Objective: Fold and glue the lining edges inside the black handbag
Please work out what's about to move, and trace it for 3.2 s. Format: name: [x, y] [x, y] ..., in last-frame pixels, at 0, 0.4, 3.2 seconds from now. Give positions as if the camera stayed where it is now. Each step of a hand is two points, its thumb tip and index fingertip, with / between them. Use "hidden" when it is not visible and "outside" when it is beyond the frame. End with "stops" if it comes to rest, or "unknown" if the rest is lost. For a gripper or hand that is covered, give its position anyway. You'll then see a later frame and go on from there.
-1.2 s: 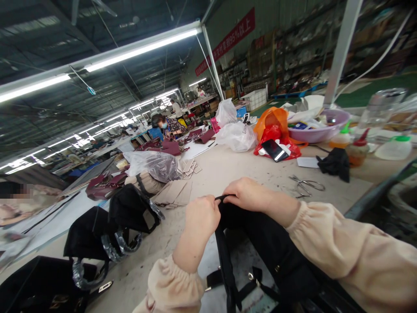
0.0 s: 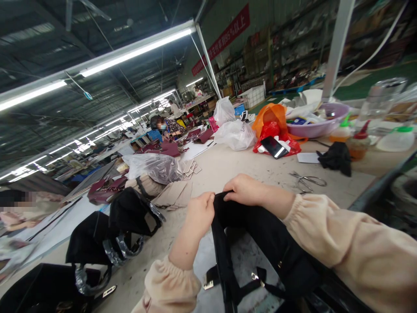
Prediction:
black handbag: [259, 254] [260, 252] [247, 282]
left hand: [213, 197]/[216, 196] [219, 201]/[213, 200] [211, 232]/[209, 219]
right hand: [225, 198]/[228, 199] [228, 197]/[230, 199] [256, 215]/[245, 217]

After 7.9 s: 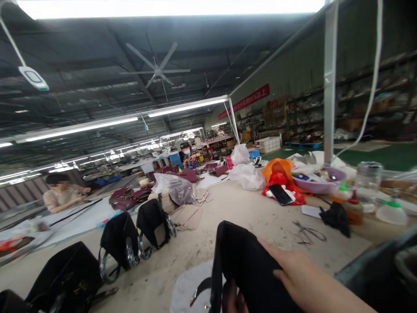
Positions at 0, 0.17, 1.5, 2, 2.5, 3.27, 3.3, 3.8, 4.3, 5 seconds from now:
black handbag: [248, 276] [243, 277] [244, 249] [249, 279] [247, 294] [241, 293] [241, 292] [241, 288] [241, 286] [256, 280]
right hand: [279, 271]/[253, 238] [277, 263]/[252, 243] [268, 261]/[258, 228] [280, 270]/[255, 237] [280, 272]/[256, 241] [239, 235]/[230, 225] [238, 233]/[230, 225] [233, 226]/[233, 229] [235, 229]/[234, 231] [238, 222]/[237, 224]

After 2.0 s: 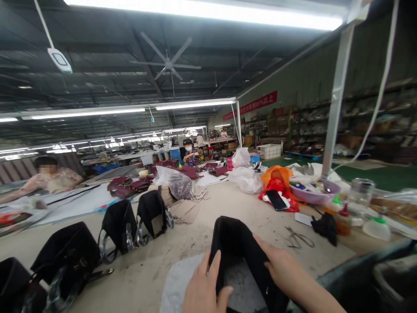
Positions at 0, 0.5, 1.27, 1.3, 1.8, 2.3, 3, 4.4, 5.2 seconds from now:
black handbag: [242, 270] [239, 281] [233, 281] [233, 281] [234, 277] [234, 276] [248, 272] [245, 267] [244, 263]
left hand: [221, 286]/[219, 252] [200, 300]/[202, 269] [215, 228]/[220, 225] [214, 228]/[220, 225] [214, 228]/[220, 224] [214, 228]/[221, 226] [223, 219]/[227, 223] [228, 219]/[227, 225] [222, 223]/[223, 229]
right hand: [271, 264]/[251, 234] [271, 266]/[252, 238] [236, 231]/[229, 222] [235, 229]/[228, 221] [231, 222]/[230, 225] [232, 226]/[231, 227] [236, 220]/[235, 222] [235, 223]/[232, 224] [232, 225]/[227, 223]

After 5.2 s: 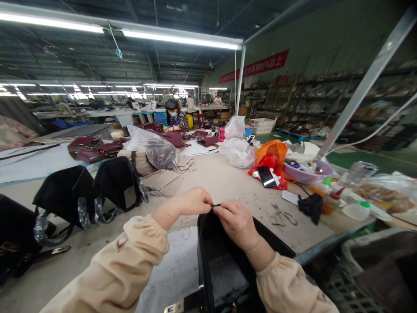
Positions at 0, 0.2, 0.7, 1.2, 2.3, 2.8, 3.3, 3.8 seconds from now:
black handbag: [231, 263] [231, 262] [231, 263] [232, 263] [237, 258] [236, 256] [234, 250] [238, 244]
right hand: [220, 212]/[213, 209] [220, 210]/[213, 210] [220, 213]/[213, 214] [219, 211]/[217, 214] [232, 215]/[227, 207] [214, 209]/[210, 220] [212, 211]/[211, 219] [216, 213]/[217, 222]

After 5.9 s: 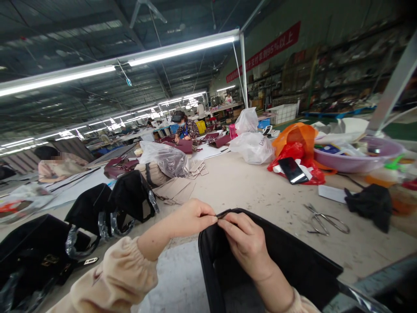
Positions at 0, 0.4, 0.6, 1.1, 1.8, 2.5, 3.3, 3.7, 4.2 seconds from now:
black handbag: [255, 273] [255, 274] [257, 273] [259, 273] [263, 269] stops
left hand: [217, 220]/[209, 229] [214, 217]/[206, 228] [215, 217]/[209, 228] [211, 213]/[209, 224] [217, 229]/[218, 223] [217, 221]/[215, 234] [219, 218]/[214, 230] stops
right hand: [228, 228]/[217, 222] [229, 227]/[217, 223] [225, 229]/[213, 223] [226, 230]/[219, 231] [231, 221]/[223, 221] [236, 220]/[229, 208] [238, 213]/[234, 206] [237, 213]/[234, 208] [234, 214]/[232, 208]

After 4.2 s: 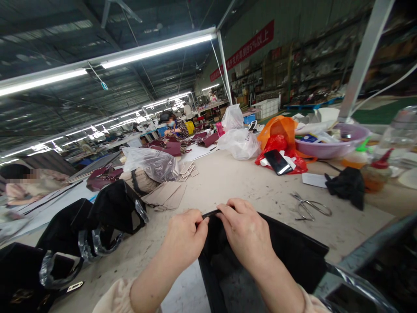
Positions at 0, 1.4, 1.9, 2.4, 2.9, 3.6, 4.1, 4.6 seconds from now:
black handbag: [253, 268] [249, 267] [252, 264] [251, 265] [251, 263] [249, 263] [231, 261] [234, 263]
left hand: [205, 218]/[199, 233] [200, 217]/[202, 223] [211, 212]/[207, 220] [210, 214]/[205, 223] [202, 220]/[194, 226] [204, 223]/[200, 221] [205, 212]/[201, 223] [218, 209]/[212, 218]
right hand: [221, 214]/[219, 208] [222, 210]/[221, 210] [223, 209]/[222, 208] [224, 211]/[220, 206] [225, 209]/[221, 209] [229, 214]/[224, 194] [243, 221]/[245, 196] [256, 226]/[251, 233]

